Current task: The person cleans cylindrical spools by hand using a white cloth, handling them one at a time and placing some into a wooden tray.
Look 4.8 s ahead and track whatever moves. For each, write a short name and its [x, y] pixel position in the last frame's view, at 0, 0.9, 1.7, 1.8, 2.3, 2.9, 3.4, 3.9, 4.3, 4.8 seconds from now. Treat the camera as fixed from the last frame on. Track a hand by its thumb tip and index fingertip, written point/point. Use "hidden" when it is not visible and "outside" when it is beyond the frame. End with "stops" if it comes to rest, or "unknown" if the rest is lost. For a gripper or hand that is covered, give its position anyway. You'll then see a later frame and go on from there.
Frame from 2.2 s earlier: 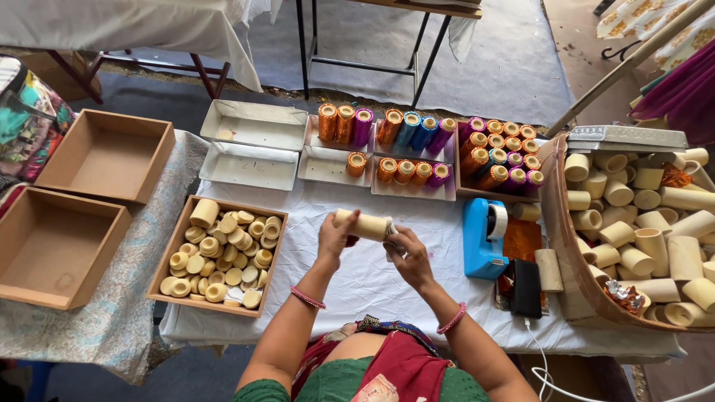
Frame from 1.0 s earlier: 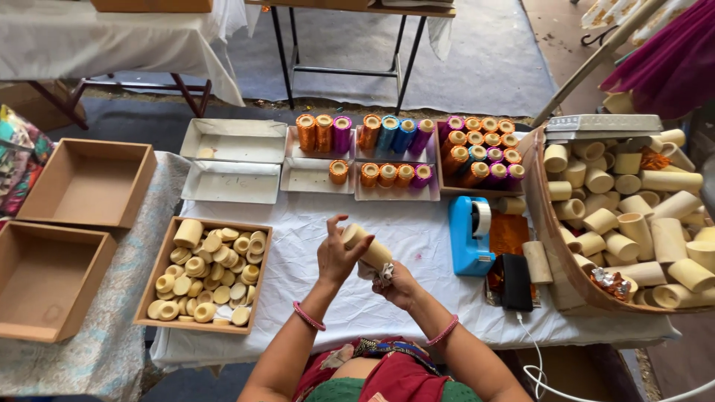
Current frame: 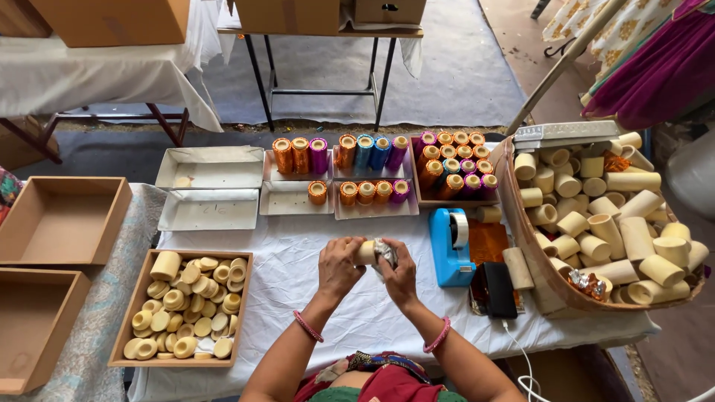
cream cylindrical spool: [364, 252] [349, 256] [364, 245] [370, 247] [368, 242] [341, 246] [339, 248] [359, 242] [367, 249] [352, 248]
white wiping cloth: [384, 254] [367, 261] [381, 248] [383, 237] [382, 239] [355, 248] [345, 254] [372, 246] [379, 244] [372, 249]
left hand: [360, 264]/[362, 239] [352, 265]/[350, 241] [370, 260]/[363, 233] [373, 262]/[368, 234] [372, 256]/[364, 230] [343, 260]/[343, 234] [344, 262]/[342, 238] [363, 256]/[360, 230] [367, 259]/[365, 235] [355, 261]/[355, 236]
right hand: [382, 258]/[384, 242] [361, 264]/[362, 249] [387, 256]/[378, 239] [391, 250]/[380, 234] [389, 245]/[381, 237] [362, 252]/[352, 243] [354, 260]/[344, 251] [379, 254]/[371, 245] [382, 253]/[374, 246] [375, 249]/[369, 237]

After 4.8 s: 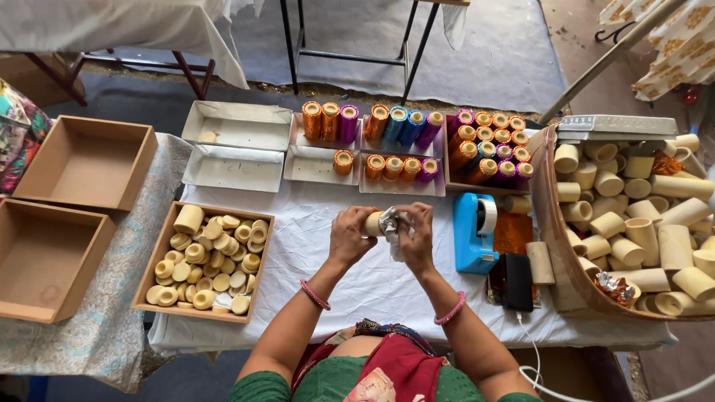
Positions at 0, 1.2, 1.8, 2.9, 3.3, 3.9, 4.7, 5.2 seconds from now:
cream cylindrical spool: [372, 223] [359, 222] [361, 225] [360, 228] [366, 229] [346, 237] stops
white wiping cloth: [392, 227] [370, 217] [374, 218] [368, 225] [377, 225] [386, 234] stops
left hand: [374, 236]/[377, 212] [363, 235]/[362, 211] [366, 236]/[365, 212] [364, 236]/[364, 215] [362, 230]/[366, 214] [359, 234]/[343, 232] stops
right hand: [396, 227]/[392, 214] [370, 229]/[369, 217] [375, 229]/[374, 219] [374, 236]/[371, 226] [379, 232]/[377, 222] [425, 152]/[422, 144] [409, 137]/[406, 148] [417, 143]/[410, 133]

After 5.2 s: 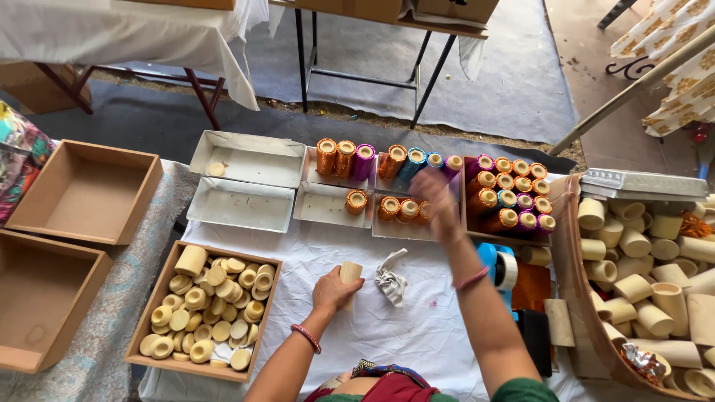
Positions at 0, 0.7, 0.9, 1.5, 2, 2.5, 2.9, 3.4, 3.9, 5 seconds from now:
cream cylindrical spool: [349, 281] [376, 285] [373, 282] [372, 283] [376, 290] [374, 295] [374, 296] [370, 291] [369, 291] [376, 283]
white wiping cloth: [391, 280] [386, 254] [387, 254] [397, 274] [398, 263] [395, 273] [384, 275] [390, 265] [389, 272] [368, 305]
left hand: [363, 281]/[346, 275] [368, 262]/[380, 259] [377, 274]/[379, 264] [366, 270]/[370, 263] [373, 276]/[380, 261] [372, 277]/[384, 275] [370, 272]/[381, 271] [364, 271]/[376, 277] [370, 277]/[377, 276] [362, 272]/[372, 269]
right hand: [429, 192]/[421, 179] [385, 260]/[383, 246] [391, 262]/[389, 251] [396, 267]/[392, 264] [389, 264]/[397, 261] [389, 265]/[392, 265] [378, 284]/[382, 279] [383, 270]/[387, 266] [380, 278]/[385, 271] [363, 316]/[362, 307]

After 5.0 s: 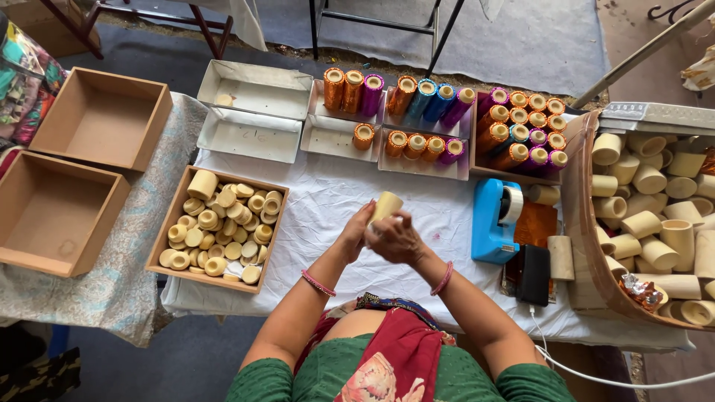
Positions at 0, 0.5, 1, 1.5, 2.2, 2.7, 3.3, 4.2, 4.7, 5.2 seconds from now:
white wiping cloth: [374, 231] [384, 216] [393, 206] [401, 201] [378, 227] [383, 212] [395, 209] [392, 216] [405, 213] [397, 214]
left hand: [370, 202]/[380, 202] [371, 203]/[383, 206] [377, 208]/[386, 211] [378, 210]/[386, 213] [371, 204]/[386, 212] [373, 209]/[383, 215] [376, 211]/[383, 216] [374, 212]/[383, 210] stops
right hand: [370, 241]/[368, 231] [378, 225]/[381, 221] [391, 209]/[393, 206] [395, 202]/[398, 199] [379, 227]/[379, 225] [385, 217]/[383, 215] [391, 214]/[392, 210] [385, 221]/[385, 218] [404, 199]/[406, 198] [399, 241]/[409, 220]

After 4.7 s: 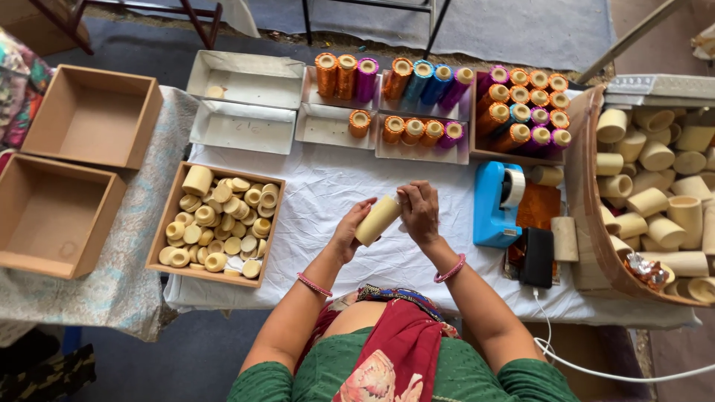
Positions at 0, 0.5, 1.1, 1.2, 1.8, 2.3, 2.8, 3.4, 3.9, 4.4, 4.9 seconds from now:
cream cylindrical spool: [378, 220] [373, 209] [360, 197] [360, 198] [359, 195] [362, 195] [368, 196] [384, 193] [395, 205] [390, 205] [400, 211]
white wiping cloth: [402, 204] [394, 206] [399, 208] [399, 208] [399, 208] [399, 208] [399, 208] [398, 203] [417, 184] [412, 198] [413, 198]
purple cardboard box: hidden [588, 336] [573, 349] [570, 352] outside outside outside hidden hidden hidden hidden
left hand: [368, 205]/[377, 201] [370, 205]/[379, 199] [369, 194]/[349, 175] [368, 194]/[347, 175] [369, 191]/[348, 172] [372, 191]/[352, 172] [376, 194]/[358, 174] [371, 184]/[385, 184] [390, 191]/[398, 184] [389, 195]/[394, 185] [409, 222]/[400, 200]
right hand: [400, 190]/[402, 189] [397, 233]/[407, 212] [550, 393]/[532, 396] [542, 388]/[530, 390] outside outside [444, 306]/[447, 310] [388, 218]/[385, 207] [424, 193]/[423, 177] [422, 207]/[419, 192] [421, 194]/[418, 183]

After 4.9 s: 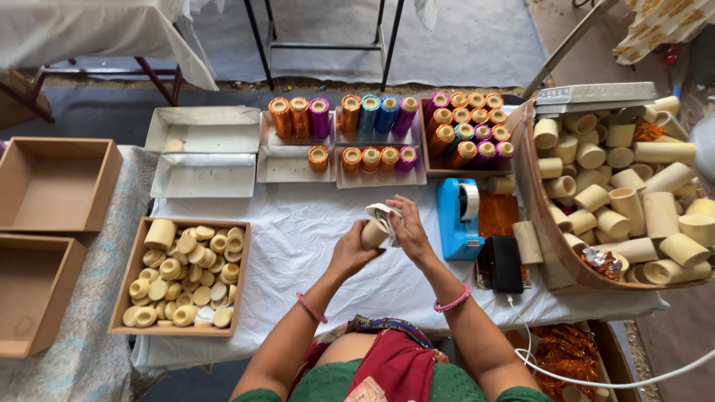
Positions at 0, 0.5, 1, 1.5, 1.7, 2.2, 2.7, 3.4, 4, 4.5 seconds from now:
cream cylindrical spool: [373, 233] [362, 223] [363, 230] [363, 231] [361, 230] [365, 230] [366, 232] [355, 238] [353, 238] [345, 234]
white wiping cloth: [384, 219] [380, 218] [384, 221] [384, 215] [384, 219] [390, 218] [390, 225] [380, 223] [371, 227] [375, 231]
left hand: [383, 244]/[372, 223] [367, 241]/[359, 216] [363, 245]/[365, 221] [363, 244]/[365, 220] [364, 245]/[365, 221] [364, 247]/[368, 224] [363, 246]/[368, 224] [361, 252]/[360, 226] [235, 151]/[228, 139] [203, 141]/[196, 137]
right hand: [390, 216]/[386, 205] [374, 242]/[367, 235] [377, 231]/[372, 221] [370, 228]/[366, 221] [368, 234]/[363, 228] [372, 230]/[369, 224] [369, 240]/[366, 234] [360, 253]/[354, 236] [351, 250]/[348, 241] [351, 251]/[349, 241]

